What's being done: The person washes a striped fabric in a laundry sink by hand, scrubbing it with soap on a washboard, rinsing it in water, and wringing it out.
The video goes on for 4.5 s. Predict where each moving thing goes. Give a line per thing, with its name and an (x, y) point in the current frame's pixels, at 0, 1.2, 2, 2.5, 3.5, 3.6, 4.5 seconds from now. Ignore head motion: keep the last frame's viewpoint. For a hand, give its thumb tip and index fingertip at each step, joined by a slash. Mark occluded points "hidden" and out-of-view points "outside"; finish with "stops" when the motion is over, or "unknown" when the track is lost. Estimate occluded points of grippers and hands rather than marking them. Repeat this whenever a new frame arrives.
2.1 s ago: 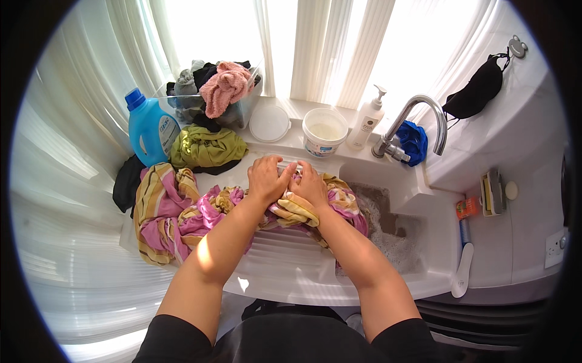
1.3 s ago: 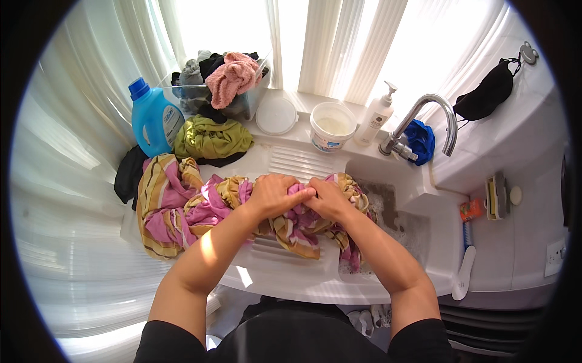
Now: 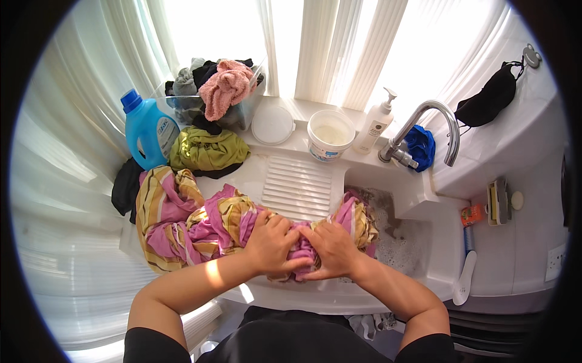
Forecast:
pink and yellow striped fabric: (238, 227) (235, 222) (243, 232) (244, 229) (246, 219) (247, 216) (253, 222)
left hand: (307, 260)/(296, 232) (306, 264)/(286, 236) (303, 275)/(293, 247) (305, 276)/(289, 258) (309, 233)/(295, 235) (308, 230)/(295, 233) (287, 264)/(298, 218)
right hand: (301, 273)/(300, 227) (297, 279)/(302, 243) (290, 269)/(299, 245) (296, 287)/(305, 263) (299, 251)/(311, 243) (293, 260)/(310, 239) (368, 243)/(382, 210)

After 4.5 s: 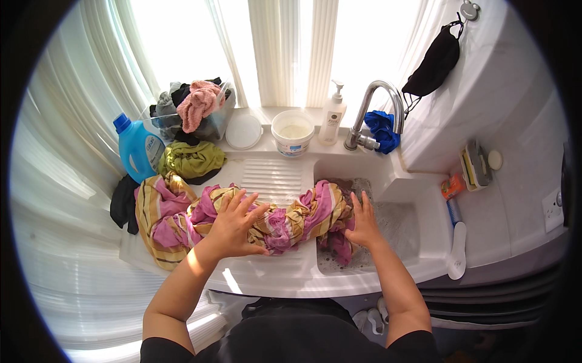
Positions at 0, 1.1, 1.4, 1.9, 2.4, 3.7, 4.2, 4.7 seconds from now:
pink and yellow striped fabric: (232, 216) (227, 197) (225, 204) (216, 206) (214, 207) (213, 217) (209, 214) (208, 204)
left hand: (264, 250)/(267, 205) (158, 182)/(159, 178) (256, 173)/(253, 158) (262, 240)/(254, 226) (268, 232)/(253, 202) (268, 253)/(259, 225) (271, 241)/(265, 222) (276, 190)/(268, 197)
right hand: (346, 228)/(352, 194) (251, 225)/(259, 196) (264, 186)/(274, 164) (265, 245)/(275, 214) (267, 260)/(286, 213) (265, 250)/(270, 227) (268, 265)/(269, 221) (270, 211)/(274, 193)

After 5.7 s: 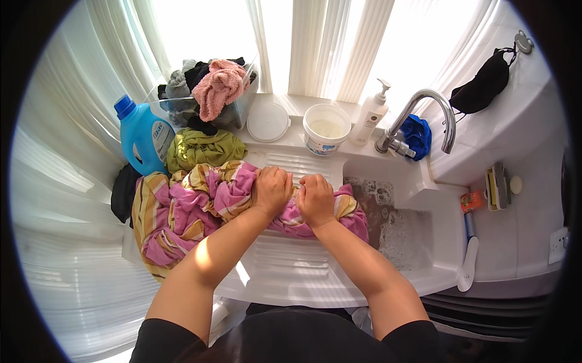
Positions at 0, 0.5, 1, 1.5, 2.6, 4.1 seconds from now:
pink and yellow striped fabric: (226, 201) (232, 218) (232, 214) (222, 196) (221, 193) (236, 216)
left hand: (292, 177)/(284, 179) (296, 257)/(285, 238) (297, 261)/(288, 235) (292, 196)/(282, 196) (290, 162)/(282, 166) (291, 251)/(289, 230)
right hand: (297, 189)/(302, 186) (283, 262)/(294, 233) (295, 266)/(297, 239) (288, 217)/(295, 199) (299, 170)/(305, 164) (298, 256)/(302, 227)

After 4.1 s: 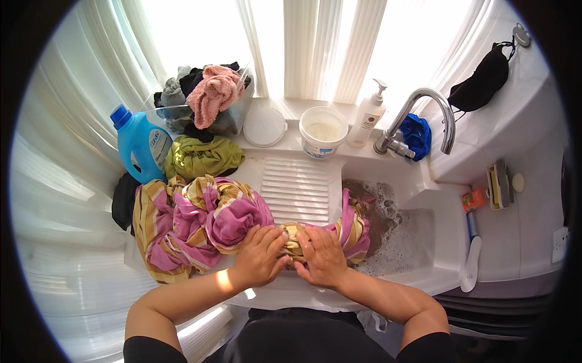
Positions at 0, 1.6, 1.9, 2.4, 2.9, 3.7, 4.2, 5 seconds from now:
pink and yellow striped fabric: (232, 225) (234, 224) (230, 217) (230, 221) (238, 217) (245, 210) (224, 216) (205, 228)
left hand: (289, 259)/(286, 238) (304, 248)/(293, 228) (297, 227)/(289, 229) (306, 234)/(296, 205) (328, 244)/(334, 210) (234, 196)/(224, 177) (278, 214)/(270, 205) (290, 231)/(264, 192)
right hand: (296, 263)/(299, 234) (298, 249)/(296, 236) (297, 238)/(300, 232) (339, 238)/(345, 210) (337, 231)/(340, 210) (298, 215)/(298, 189) (334, 220)/(340, 198) (339, 238)/(341, 208)

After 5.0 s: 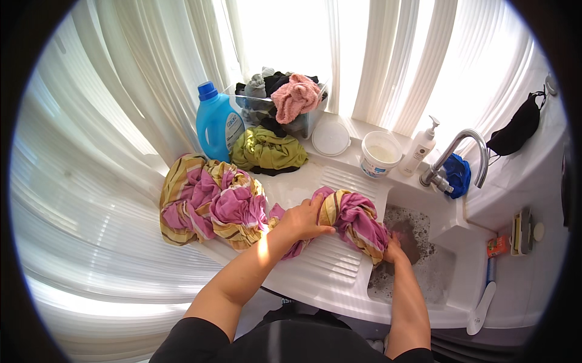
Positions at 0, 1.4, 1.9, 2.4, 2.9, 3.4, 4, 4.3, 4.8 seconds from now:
pink and yellow striped fabric: (255, 213) (261, 215) (261, 214) (262, 222) (261, 225) (263, 227) (262, 225) (254, 214) (252, 214)
left hand: (335, 232)/(320, 194) (359, 196)/(344, 187) (351, 195)/(339, 195) (351, 222)/(340, 218) (345, 255)/(336, 247) (344, 266)/(335, 254) (340, 267)/(334, 262) (348, 195)/(336, 189) (350, 190)/(339, 191)
right hand: (371, 257)/(379, 231) (360, 208)/(373, 200) (342, 218)/(353, 202) (339, 238)/(350, 221) (338, 261)/(347, 256) (333, 278)/(346, 255) (335, 274)/(344, 268) (349, 205)/(362, 197) (345, 215)/(353, 205)

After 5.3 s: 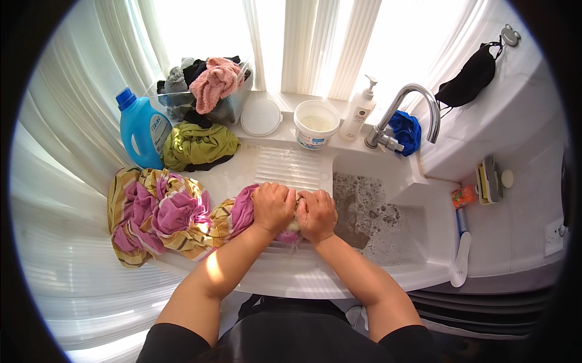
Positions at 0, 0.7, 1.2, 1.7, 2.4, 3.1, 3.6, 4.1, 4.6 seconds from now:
pink and yellow striped fabric: (198, 218) (198, 213) (200, 219) (206, 225) (198, 221) (201, 216) (209, 221) (215, 223) (209, 212)
left hand: (294, 196)/(285, 200) (285, 173)/(278, 176) (286, 199)/(283, 198) (292, 253)/(293, 237) (296, 203)/(285, 205) (299, 192)/(293, 192) (301, 224)/(290, 208) (304, 258)/(294, 235) (312, 221)/(296, 187)
right hand: (299, 204)/(300, 195) (297, 180)/(308, 172) (290, 218)/(298, 200) (288, 265)/(298, 239) (301, 213)/(306, 200) (299, 199)/(305, 188) (291, 232)/(297, 210) (297, 264)/(302, 239) (298, 222)/(307, 190)

